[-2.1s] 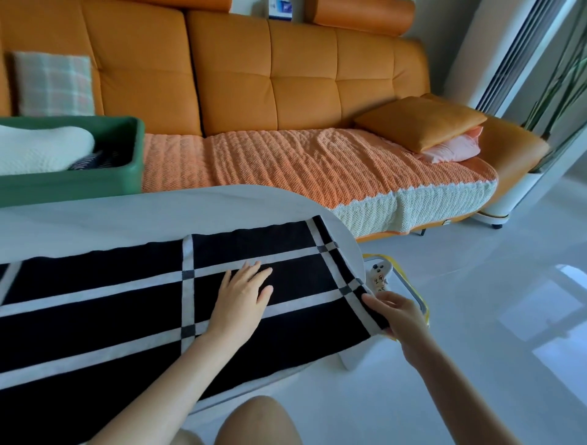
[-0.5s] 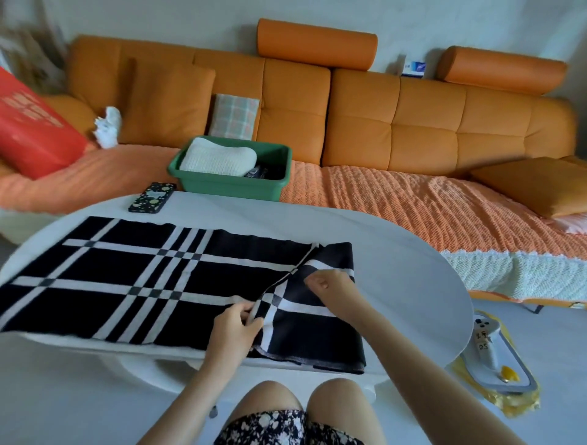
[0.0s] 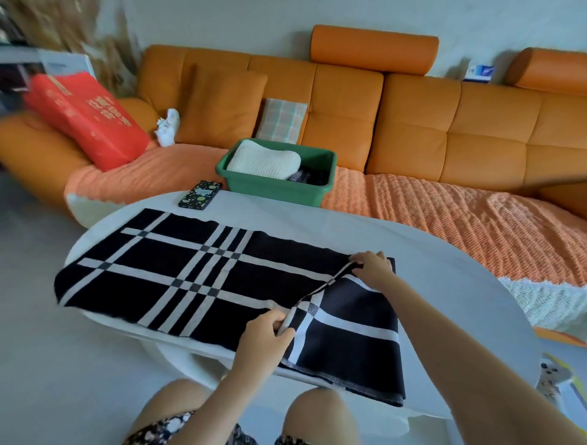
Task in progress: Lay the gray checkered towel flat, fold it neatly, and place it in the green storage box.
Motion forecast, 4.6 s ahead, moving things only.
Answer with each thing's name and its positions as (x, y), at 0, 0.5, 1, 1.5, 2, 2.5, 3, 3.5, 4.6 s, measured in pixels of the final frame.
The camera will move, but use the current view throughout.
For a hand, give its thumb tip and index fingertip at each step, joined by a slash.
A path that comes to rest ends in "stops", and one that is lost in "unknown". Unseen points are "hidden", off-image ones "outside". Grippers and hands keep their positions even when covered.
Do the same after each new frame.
black and gray checkered towel: (229, 289) (229, 287) (206, 274) (161, 259) (155, 269) (176, 270) (185, 266) (258, 290) (253, 295)
left hand: (289, 329)/(291, 332) (290, 317)/(287, 329) (148, 273)/(155, 272) (47, 241)/(55, 240) (16, 250)/(27, 253) (43, 260)/(37, 253) (227, 298)/(221, 292) (326, 329)/(304, 304) (142, 280)/(145, 282)
right hand: (355, 266)/(351, 256) (335, 249)/(332, 247) (217, 221)/(221, 219) (148, 177)/(149, 178) (137, 190)/(141, 187) (138, 206)/(147, 193) (213, 259)/(223, 241) (300, 280)/(293, 262) (215, 226)/(213, 223)

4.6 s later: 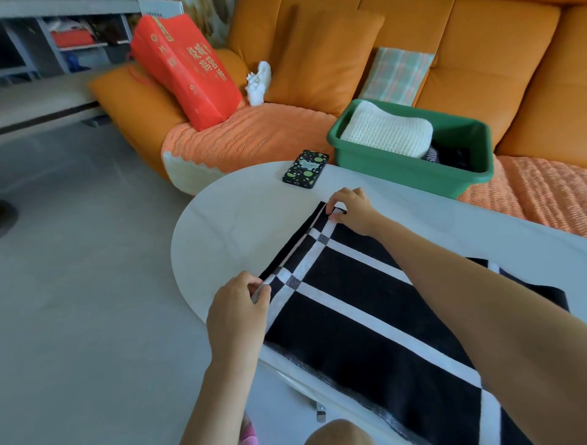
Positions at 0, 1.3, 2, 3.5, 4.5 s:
black and gray checkered towel: (390, 321) (380, 312) (387, 307) (382, 306) (349, 301)
left hand: (260, 281)/(264, 284) (251, 260)/(246, 265) (244, 269)/(243, 245) (343, 278)/(321, 244) (328, 272)/(319, 244)
right hand: (331, 214)/(327, 208) (284, 207)/(284, 205) (266, 227)/(269, 218) (522, 301)/(527, 299) (473, 282)/(473, 305)

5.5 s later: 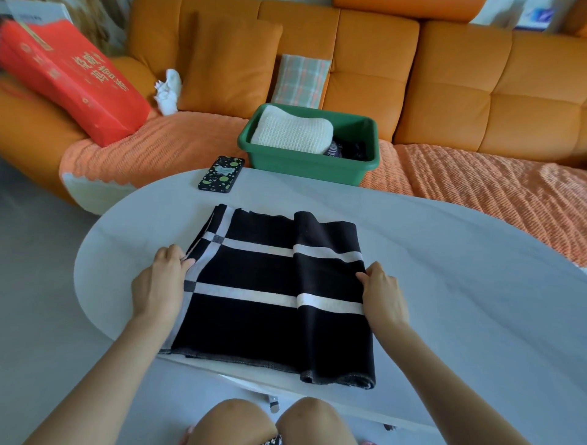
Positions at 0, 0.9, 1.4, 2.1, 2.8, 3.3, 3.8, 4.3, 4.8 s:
black and gray checkered towel: (272, 289) (279, 291) (279, 289) (278, 284) (301, 285) stops
left hand: (189, 259)/(176, 269) (214, 218)/(206, 226) (212, 219)/(198, 220) (178, 290)/(168, 283) (260, 289)/(254, 255) (297, 281)/(284, 248) (308, 290)/(295, 257) (357, 319)/(339, 278) (390, 322)/(370, 277)
right hand: (364, 271)/(368, 282) (352, 232)/(361, 245) (358, 231)/(368, 250) (374, 307)/(382, 311) (430, 300)/(441, 279) (362, 285)/(374, 251) (433, 325)/(420, 278) (439, 325)/(430, 301) (401, 253)/(405, 234)

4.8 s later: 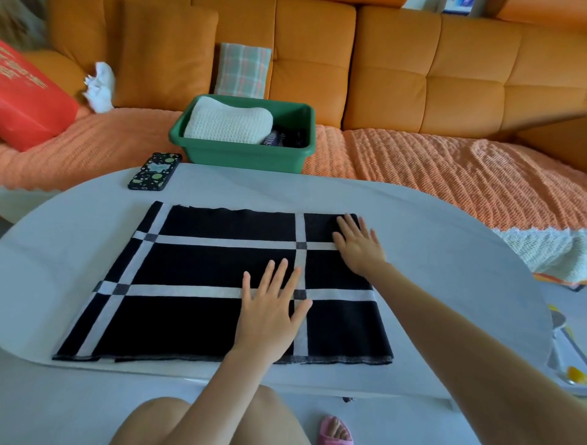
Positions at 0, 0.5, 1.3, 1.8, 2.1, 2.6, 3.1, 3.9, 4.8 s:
black and gray checkered towel: (234, 278) (232, 278) (185, 280) (170, 278) (165, 277) (165, 277) (165, 277) (174, 284) (164, 278)
left hand: (308, 300)/(298, 260) (406, 321)/(358, 297) (194, 279)/(202, 267) (79, 315)/(70, 300) (135, 301)/(133, 280) (132, 313)/(131, 268) (139, 327)/(145, 276) (111, 388)/(125, 346) (92, 303)/(101, 279)
right hand: (334, 234)/(339, 216) (347, 242)/(366, 246) (245, 196)/(248, 193) (133, 223)/(152, 216) (167, 248)/(176, 223) (203, 242)/(216, 217) (212, 251)/(227, 223) (236, 362)/(219, 339) (250, 303)/(240, 285)

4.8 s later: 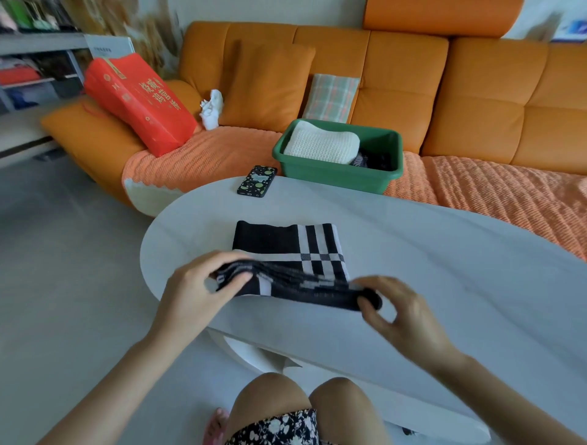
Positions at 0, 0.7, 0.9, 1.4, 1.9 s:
black and gray checkered towel: (292, 266) (292, 254) (292, 274) (294, 285) (320, 281)
left hand: (248, 274)/(251, 258) (262, 249)/(261, 235) (249, 245)/(245, 234) (283, 286)/(262, 254) (299, 278)/(293, 242)
right hand: (360, 299)/(352, 282) (318, 235)/(323, 226) (324, 270)/(338, 271) (306, 280)/(315, 269) (341, 268)/(335, 255)

